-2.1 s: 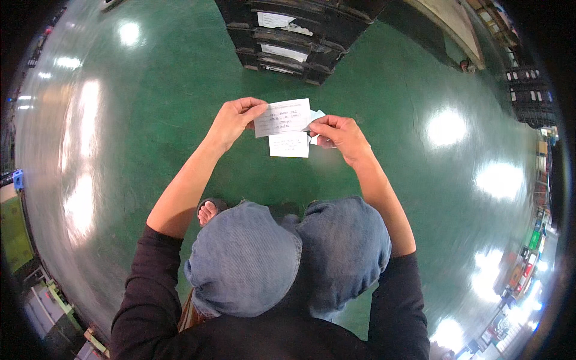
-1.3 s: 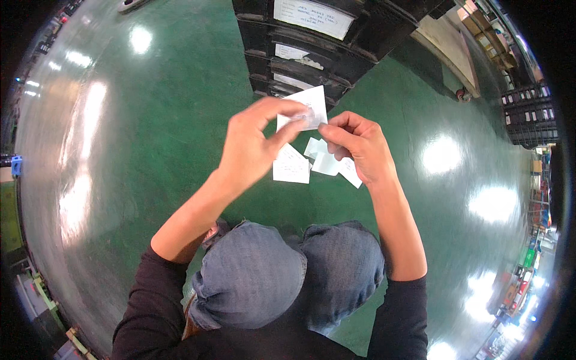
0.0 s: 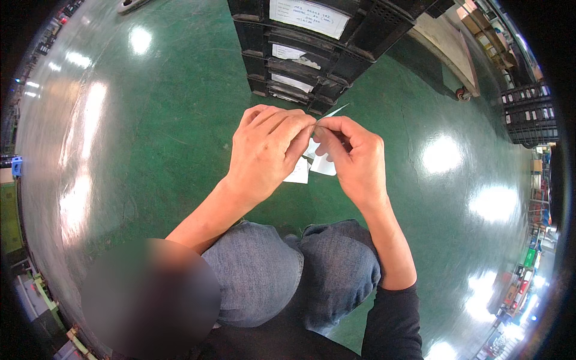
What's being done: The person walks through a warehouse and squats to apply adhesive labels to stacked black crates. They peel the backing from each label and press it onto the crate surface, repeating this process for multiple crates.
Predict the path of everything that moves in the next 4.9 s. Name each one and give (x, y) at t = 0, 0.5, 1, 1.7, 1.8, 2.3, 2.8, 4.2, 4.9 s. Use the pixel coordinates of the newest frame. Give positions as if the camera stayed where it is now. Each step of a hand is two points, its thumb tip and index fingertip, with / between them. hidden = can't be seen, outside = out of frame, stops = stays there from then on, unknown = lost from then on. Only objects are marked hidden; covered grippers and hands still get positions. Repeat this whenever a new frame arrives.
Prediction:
white handwritten label: (331, 113) (333, 113) (332, 113) (331, 114) (331, 114) (333, 116) (332, 118) (329, 119) (281, 121)
left hand: (309, 130)/(310, 121) (304, 129)/(311, 120) (303, 129)/(309, 119) (307, 131)/(309, 121) (306, 130)/(308, 120) (309, 135)/(312, 129) (307, 135)/(308, 127) (306, 140)/(309, 129) (254, 116)/(258, 117)
right hand: (323, 133)/(317, 128) (324, 131)/(318, 128) (324, 132)/(318, 128) (322, 132)/(319, 128) (322, 133)/(320, 129) (322, 137)/(322, 134) (320, 139)/(321, 136) (322, 139)/(320, 136) (335, 157)/(333, 159)

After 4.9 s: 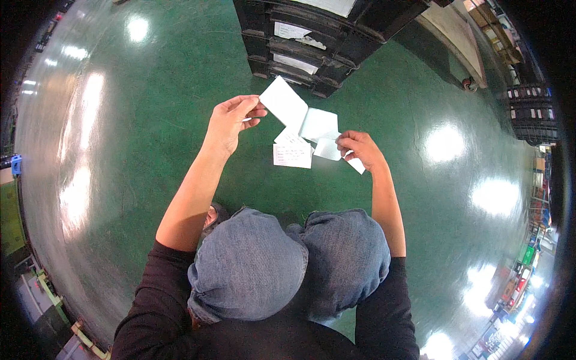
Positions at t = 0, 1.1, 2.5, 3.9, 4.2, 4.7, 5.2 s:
white handwritten label: (284, 103) (239, 71) (305, 36) (304, 36) (307, 35) (297, 33) (296, 34)
pale blue backing sheet: (320, 125) (327, 147) stops
left hand: (255, 97)/(259, 99) (243, 96)/(235, 81) (279, 35)/(273, 31) (278, 35)/(274, 33) (279, 34)/(273, 31) (276, 37)/(273, 32) (221, 34)/(208, 25)
right hand: (340, 142)/(337, 144) (271, 81)/(283, 82) (326, 50)/(333, 55) (325, 49)/(336, 58) (324, 50)/(339, 59) (311, 40)/(311, 40) (306, 40)/(307, 37)

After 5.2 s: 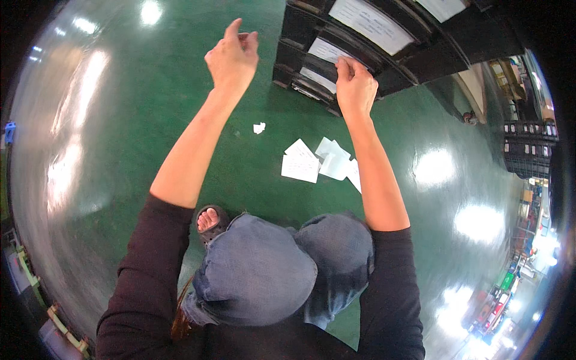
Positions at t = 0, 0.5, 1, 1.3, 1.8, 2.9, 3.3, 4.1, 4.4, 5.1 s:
white handwritten label: (300, 168) (300, 168) (300, 168) (306, 169) (316, 170) (390, 161) (391, 161) (395, 162) (394, 160) (387, 161)
left hand: (258, 36)/(245, 23) (234, 92)/(228, 73) (282, 143)/(287, 130) (292, 172)/(299, 153) (304, 161)/(302, 157) (362, 158)/(362, 153) (363, 157)/(362, 152) (363, 162)/(369, 157) (362, 160)/(366, 154) (359, 163)/(360, 155)
right hand: (338, 61)/(339, 58) (345, 80)/(343, 61) (338, 81)/(333, 63) (347, 118)/(347, 102) (345, 181)/(346, 171) (372, 163)/(361, 159) (372, 164)/(362, 160) (370, 163)/(365, 160) (368, 163)/(363, 159) (364, 167)/(360, 162)

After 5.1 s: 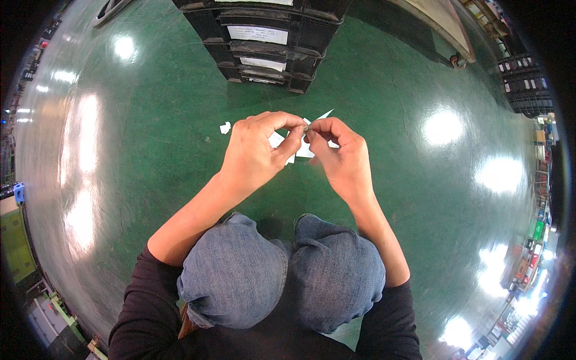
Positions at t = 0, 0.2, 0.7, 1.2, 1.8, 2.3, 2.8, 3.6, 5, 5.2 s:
white handwritten label: (319, 119) (302, 124) (251, 113) (203, 113) (225, 95) (257, 76) (260, 64) (262, 63) stops
pale blue backing sheet: hidden (309, 121) (310, 148) (307, 153) stops
left hand: (300, 132)/(300, 123) (284, 122)/(286, 118) (233, 109)/(238, 111) (210, 113)/(208, 107) (209, 105)/(208, 101) (240, 81)/(235, 81) (244, 67)/(241, 66) (245, 67)/(242, 65) (257, 67)/(259, 61) (261, 70)/(264, 62)
right hand: (311, 135)/(308, 131) (308, 139)/(306, 136) (325, 159)/(326, 163) (214, 96)/(234, 103) (258, 96)/(264, 99) (282, 88)/(287, 83) (282, 83)/(288, 69) (283, 84)/(291, 68) (284, 84)/(292, 69) (294, 90)/(302, 73)

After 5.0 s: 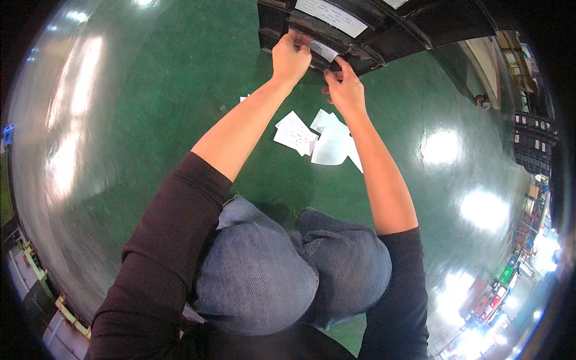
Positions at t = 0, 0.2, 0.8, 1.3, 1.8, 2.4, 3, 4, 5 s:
white handwritten label: (292, 139) (292, 139) (292, 139) (292, 139) (300, 145) (304, 142) (330, 156) (333, 148) (333, 145)
left hand: (303, 46)/(306, 39) (306, 51)/(311, 42) (284, 45)/(289, 36) (278, 56)/(281, 36) (292, 142)/(295, 126) (297, 130)/(294, 125) (326, 135)/(325, 131) (326, 139)/(327, 133) (321, 137)/(325, 131)
right hand: (325, 72)/(336, 59) (336, 83)/(348, 68) (359, 124)/(360, 116) (362, 136)/(361, 129) (348, 145)/(347, 139) (328, 145)/(326, 144) (336, 139)/(328, 138) stops

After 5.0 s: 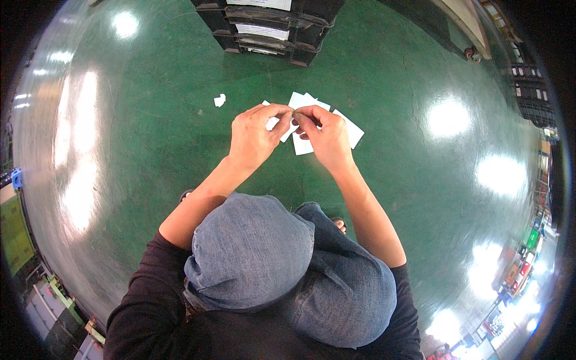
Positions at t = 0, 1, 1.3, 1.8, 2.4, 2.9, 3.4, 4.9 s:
white handwritten label: (294, 121) (295, 121) (293, 122) (295, 122) (296, 121) (293, 121) (265, 101) (203, 81)
pale blue backing sheet: hidden hidden hidden hidden hidden hidden (314, 123) (288, 135)
left hand: (285, 117)/(288, 109) (289, 116)/(291, 111) (289, 116)/(290, 110) (292, 116)/(292, 111) (292, 118)/(294, 110) (287, 116)/(289, 110) (250, 99)/(255, 103) (231, 102)/(230, 91)
right hand: (299, 117)/(296, 116) (299, 118)/(299, 116) (299, 117)/(298, 118) (300, 117)/(300, 117) (301, 117)/(299, 116) (301, 121)/(300, 118) (326, 139)/(329, 142) (237, 77)/(253, 80)

